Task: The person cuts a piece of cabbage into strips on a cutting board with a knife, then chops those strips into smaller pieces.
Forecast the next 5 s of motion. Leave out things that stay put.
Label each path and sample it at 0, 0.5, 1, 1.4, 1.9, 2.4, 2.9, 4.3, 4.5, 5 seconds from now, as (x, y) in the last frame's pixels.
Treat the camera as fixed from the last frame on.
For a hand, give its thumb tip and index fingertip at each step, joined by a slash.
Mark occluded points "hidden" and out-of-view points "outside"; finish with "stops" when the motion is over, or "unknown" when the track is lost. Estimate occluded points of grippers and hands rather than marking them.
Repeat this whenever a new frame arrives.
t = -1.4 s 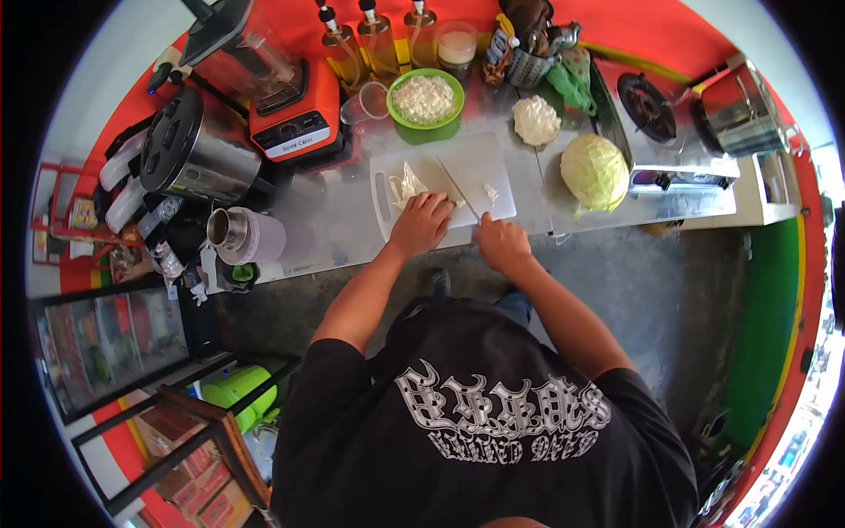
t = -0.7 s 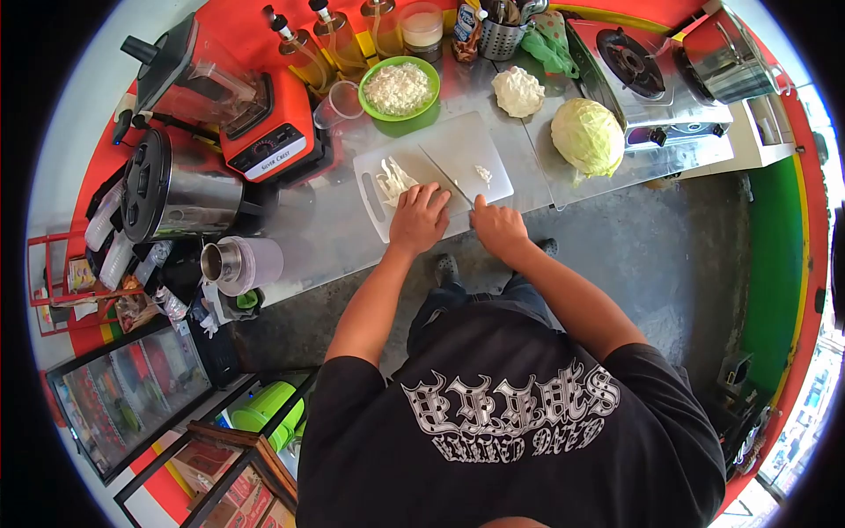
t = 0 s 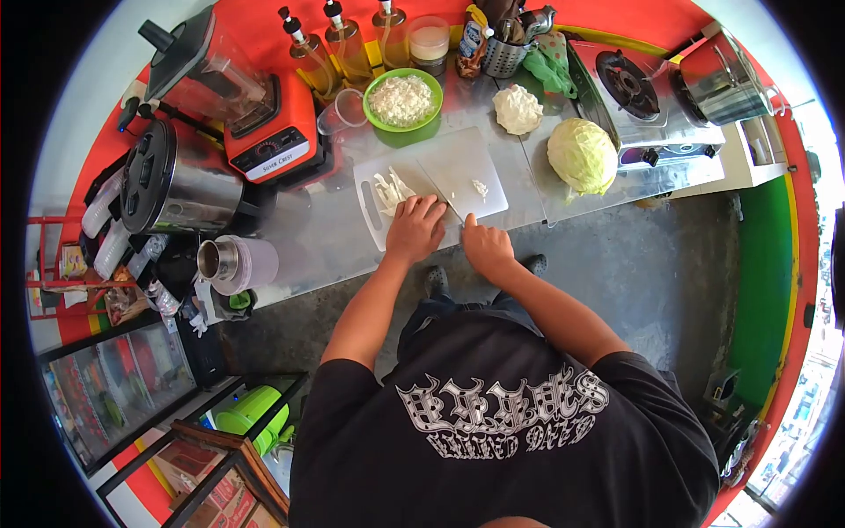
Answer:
kitchen knife: (442, 195) (435, 186) (457, 181) (464, 181) (463, 187) (453, 197) (461, 195) (459, 197) (456, 199) (450, 190)
cabbage strip: hidden hidden (423, 270) (423, 270) (423, 270) (423, 270) (423, 270) (448, 222) (441, 206) (416, 197)
left hand: (440, 221)/(443, 203) (439, 221)/(440, 206) (397, 186)/(396, 169) (392, 182)/(389, 177) (432, 181)/(428, 175) (426, 193)/(423, 185) (421, 203)/(419, 187) (429, 220)/(434, 203) stops
right hand: (469, 229)/(475, 226) (464, 220)/(472, 218) (471, 216)/(484, 213) (482, 213)/(492, 208) (479, 219)/(491, 215) (472, 227)/(483, 221) (478, 229)/(488, 224) (471, 229)/(484, 226) (469, 235)/(482, 232) (460, 227)/(475, 223)

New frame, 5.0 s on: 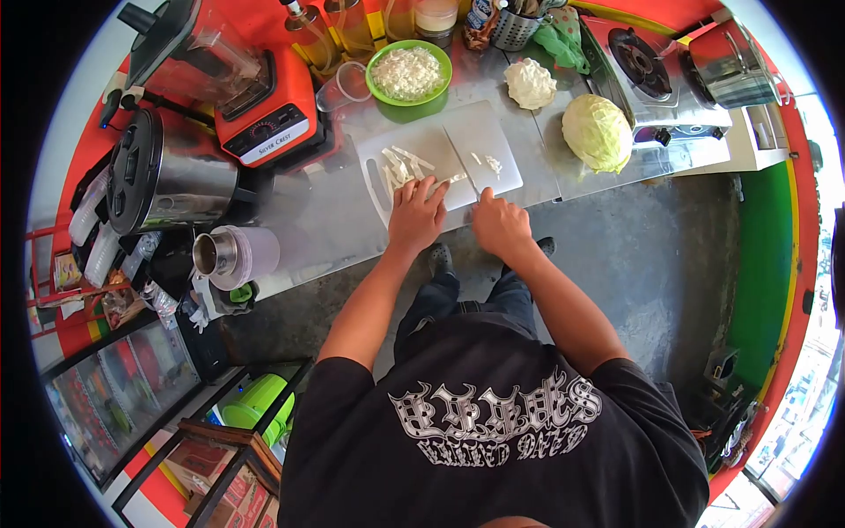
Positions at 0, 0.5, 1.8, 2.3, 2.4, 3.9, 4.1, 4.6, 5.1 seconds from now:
kitchen knife: (463, 166) (461, 168) (454, 165) (450, 162) (449, 161) (443, 162) (443, 162) stops
cabbage strip: (454, 178) (452, 178) (464, 169) (461, 170) (457, 172) (446, 175) (444, 176) (438, 177) (436, 177)
right hand: (475, 206)/(491, 201) (468, 211)/(484, 206) (460, 207)/(475, 203) (458, 203)/(473, 200) (458, 199)/(472, 195) (467, 207)/(472, 202) (464, 206)/(471, 202) (459, 201)/(468, 196) (463, 203)/(467, 195)

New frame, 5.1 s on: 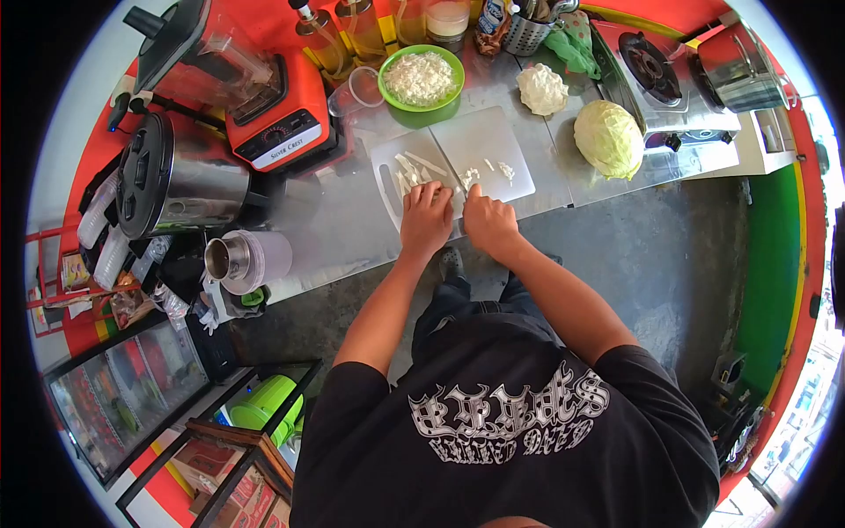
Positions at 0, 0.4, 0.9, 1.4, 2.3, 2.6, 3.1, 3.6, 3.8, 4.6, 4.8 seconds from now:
kitchen knife: (450, 165) (448, 165) (447, 164) (447, 167) (459, 171) (456, 172) (455, 173) (463, 175) (464, 175) (461, 171) (458, 166)

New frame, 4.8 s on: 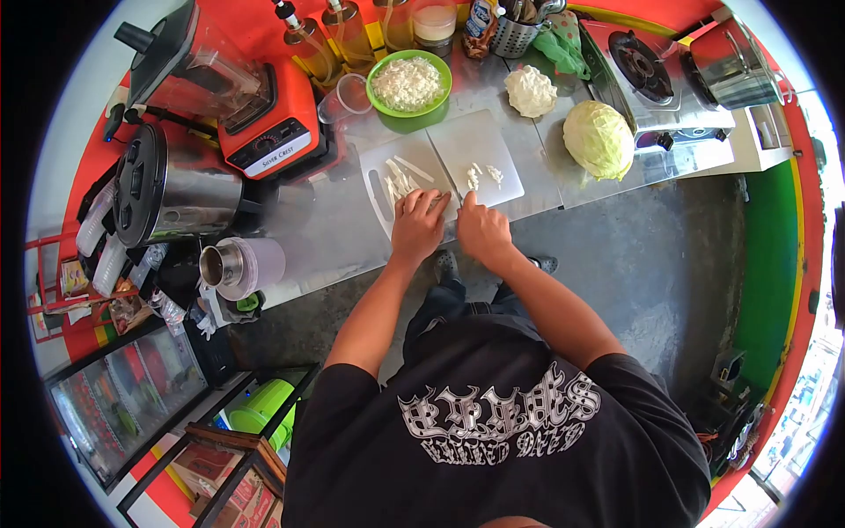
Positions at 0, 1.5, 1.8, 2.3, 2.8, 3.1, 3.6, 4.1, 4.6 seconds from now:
kitchen knife: (446, 170) (440, 172) (441, 177) (464, 170) (461, 170) (460, 177) (456, 173) stops
cabbage strip: hidden hidden hidden (443, 196) (461, 194) (455, 195) (455, 198) stops
right hand: (460, 212)/(473, 207) (453, 213)/(466, 211) (454, 220)/(466, 218) (473, 211)/(489, 208) (476, 211)/(490, 206) (476, 218)/(489, 213) (471, 216)/(485, 210) (473, 222)/(482, 216) (473, 221)/(478, 212)

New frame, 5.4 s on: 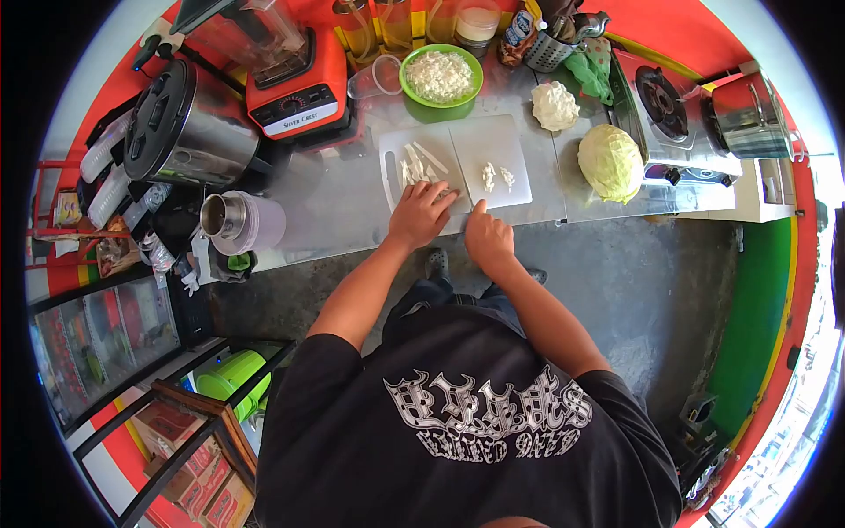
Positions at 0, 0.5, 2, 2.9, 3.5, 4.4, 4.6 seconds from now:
kitchen knife: (462, 172) (460, 171) (496, 169) (478, 189) (472, 179) (467, 175) (465, 168)
left hand: (445, 208)/(455, 190) (447, 208)/(457, 190) (455, 195)/(461, 186) (465, 209)/(473, 200) (459, 205)/(468, 193) stops
right hand: (476, 219)/(483, 213) (473, 216)/(478, 210) (501, 211)/(513, 209) (484, 225)/(499, 219) (483, 221)/(494, 220) (482, 221)/(490, 216) (479, 212)/(491, 207)

